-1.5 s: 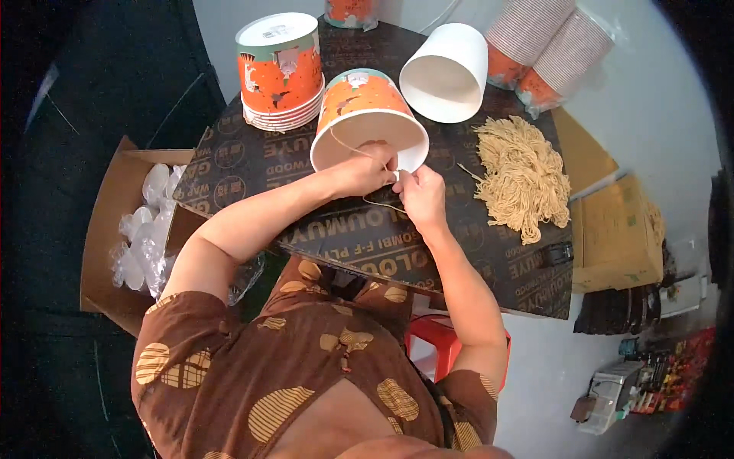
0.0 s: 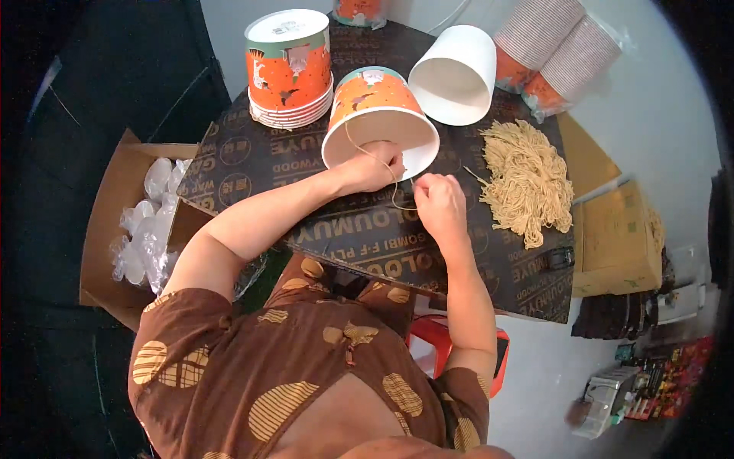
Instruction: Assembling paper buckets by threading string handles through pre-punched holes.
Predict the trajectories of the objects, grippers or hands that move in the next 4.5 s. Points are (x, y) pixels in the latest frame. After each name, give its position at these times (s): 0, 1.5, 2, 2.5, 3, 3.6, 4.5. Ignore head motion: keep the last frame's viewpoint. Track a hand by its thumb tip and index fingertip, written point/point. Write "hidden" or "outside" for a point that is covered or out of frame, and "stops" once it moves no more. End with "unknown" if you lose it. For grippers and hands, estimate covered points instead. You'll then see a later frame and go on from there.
orange printed paper bucket: (378, 117) (392, 120) (390, 117) (390, 115) (393, 116) (386, 114) (396, 116)
left hand: (400, 167)/(391, 171) (413, 180)/(411, 178) (412, 172)/(407, 174) (408, 173)/(407, 173) (410, 172)/(407, 173) (403, 176)/(403, 173) (404, 176)/(406, 166)
right hand: (419, 182)/(422, 183) (422, 172)/(421, 182) (425, 171)/(423, 167) (417, 177)/(416, 170) (414, 175)/(418, 174) (418, 169)/(419, 167) (416, 173)/(420, 154)

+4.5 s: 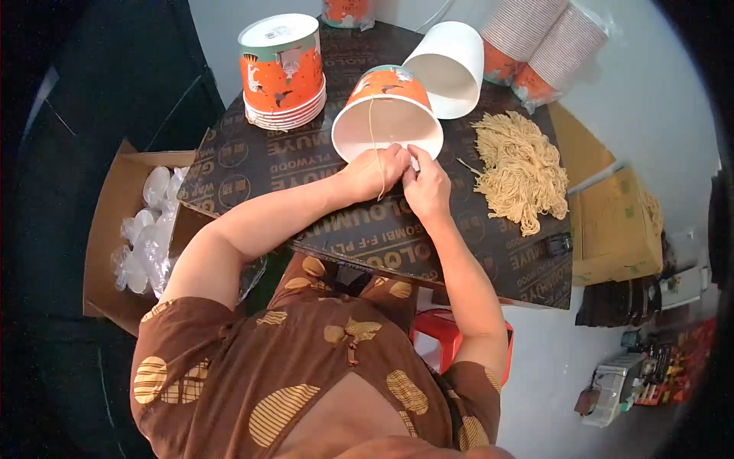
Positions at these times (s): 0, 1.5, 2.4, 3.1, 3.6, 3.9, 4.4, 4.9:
left hand: (398, 170)/(400, 160) (394, 158)/(392, 159) (402, 165)/(398, 167) (401, 170)/(400, 166) (400, 162)/(396, 164) (403, 158)/(398, 162) (403, 155)/(400, 162) (391, 160)/(391, 158)
right hand: (410, 167)/(413, 148) (411, 177)/(413, 173) (411, 175)/(415, 173) (417, 166)/(417, 171) (413, 169)/(410, 164) stops

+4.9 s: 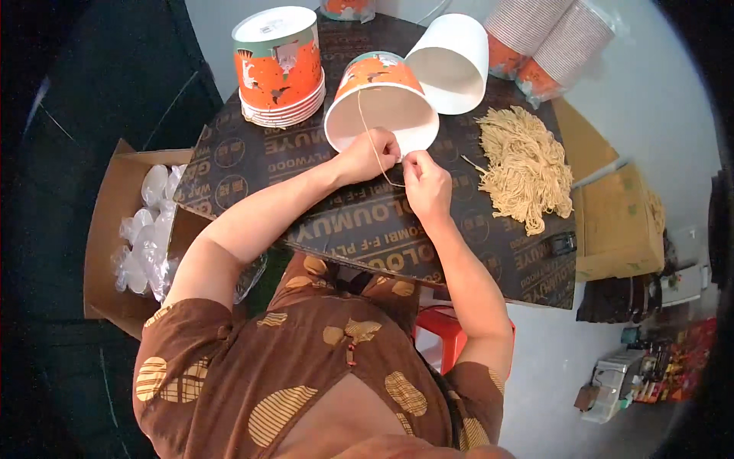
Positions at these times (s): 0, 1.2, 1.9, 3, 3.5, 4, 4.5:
orange printed paper bucket: (381, 101) (385, 103) (384, 102) (376, 102) (381, 103) (436, 93) (405, 113)
tan string handle: (376, 155) (376, 154) (376, 156) (380, 158) (413, 175) (423, 166) hidden
left hand: (393, 156)/(393, 155) (397, 160)/(394, 162) (395, 160)/(391, 164) (390, 152)/(386, 161) (389, 151)/(381, 162) (361, 188)/(368, 183) (389, 156)/(319, 50)
right hand: (408, 162)/(410, 161) (407, 163)/(409, 159) (407, 164)/(408, 161) (413, 166)/(415, 168) (412, 155)/(426, 169) (460, 139)/(440, 147) (435, 154)/(461, 126)

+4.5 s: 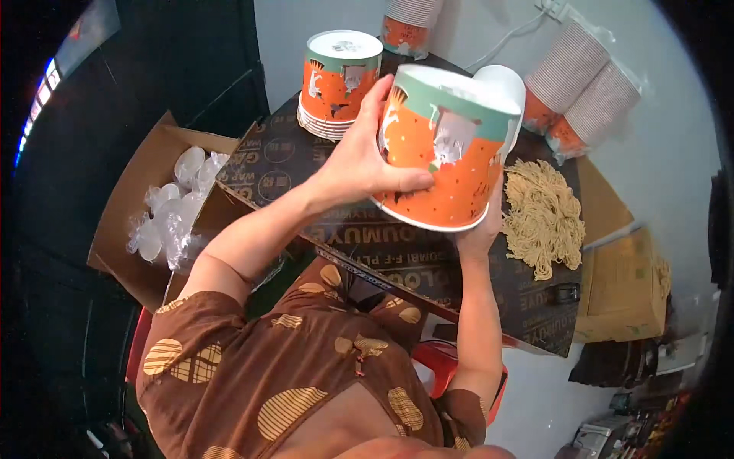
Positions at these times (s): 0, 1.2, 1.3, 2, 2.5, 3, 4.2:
orange printed paper bucket: (445, 149) (344, 65) (341, 71) stops
orange printed paper bucket: hidden (484, 127) (484, 127) (484, 128) (485, 132) (486, 157) (439, 129)
left hand: (432, 178)/(385, 78) (372, 81)/(355, 44) (410, 90)/(412, 72) (485, 98)/(493, 92) (488, 100)/(496, 95) (462, 114)/(460, 106) (400, 87)/(400, 95)
right hand: (465, 190)/(492, 168) (479, 186)/(473, 179) (481, 187)/(476, 179) (489, 185)/(484, 186) (489, 185)/(484, 188) (539, 196)/(532, 191) (495, 204)/(497, 206)

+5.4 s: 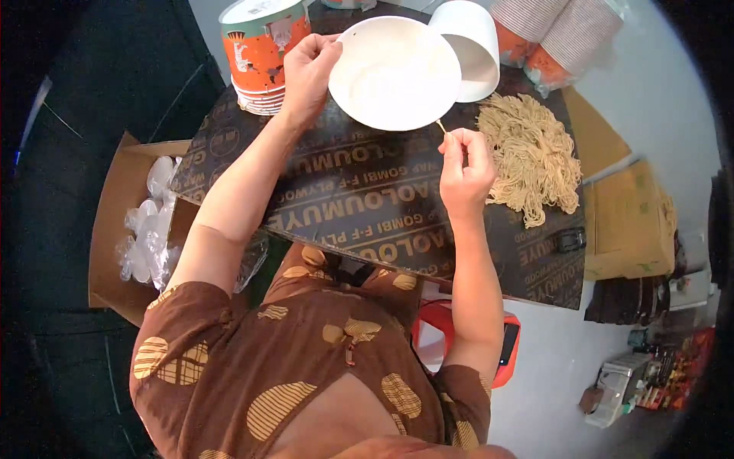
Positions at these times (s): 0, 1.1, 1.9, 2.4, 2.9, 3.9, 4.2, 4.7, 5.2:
orange printed paper bucket: (395, 75) (458, 111) (414, 94) (388, 92) (377, 86) (380, 87) (368, 87) (390, 100) (413, 80)
tan string handle: (443, 129) hidden (446, 164) (449, 151) (454, 146) (468, 171) (429, 162) (425, 164) (435, 160)
left hand: (338, 44)/(339, 51) (423, 158)/(439, 131) (406, 155)/(406, 150) (398, 145)/(387, 142) (366, 94)/(371, 112) (383, 115)/(378, 125) (371, 117)/(379, 113) (391, 152)/(396, 140) (402, 140)/(403, 133)
right hand: (449, 136)/(452, 143) (426, 147)/(422, 147) (473, 161)/(480, 142) (506, 169)/(506, 150) (529, 176)/(524, 156) (394, 136)/(390, 143) (426, 138)/(423, 144) (440, 132)/(447, 144) (461, 126)/(457, 134)

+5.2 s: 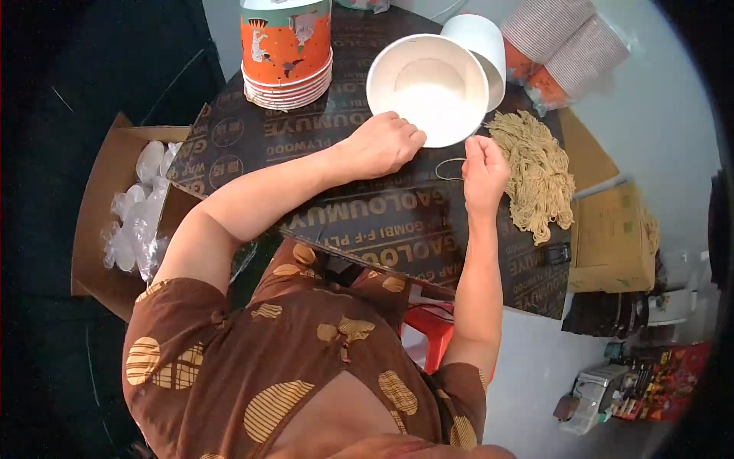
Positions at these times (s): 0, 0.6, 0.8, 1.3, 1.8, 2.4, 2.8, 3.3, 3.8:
orange printed paper bucket: (428, 90) (419, 86) (420, 86) (425, 89) (427, 91) (419, 96) (394, 106) stops
tan string handle: (440, 169) (439, 171) (432, 187) (429, 189) (428, 190) (423, 191) (422, 192) (421, 191) (484, 189)
left hand: (410, 147)/(411, 139) (414, 135)/(420, 123) (414, 135)/(421, 123) (416, 141)/(423, 130) (415, 147)/(423, 136) (402, 156)/(409, 146) (408, 145)/(415, 135) (413, 146)/(409, 145) (409, 147)/(403, 148)
right hand: (469, 139)/(464, 146) (453, 147)/(453, 150) (443, 152)/(442, 159) (443, 151)/(441, 160) (443, 149)/(441, 160) (436, 147)/(435, 159) (429, 151)/(427, 157) (424, 154)/(426, 160) (427, 159)/(427, 158)

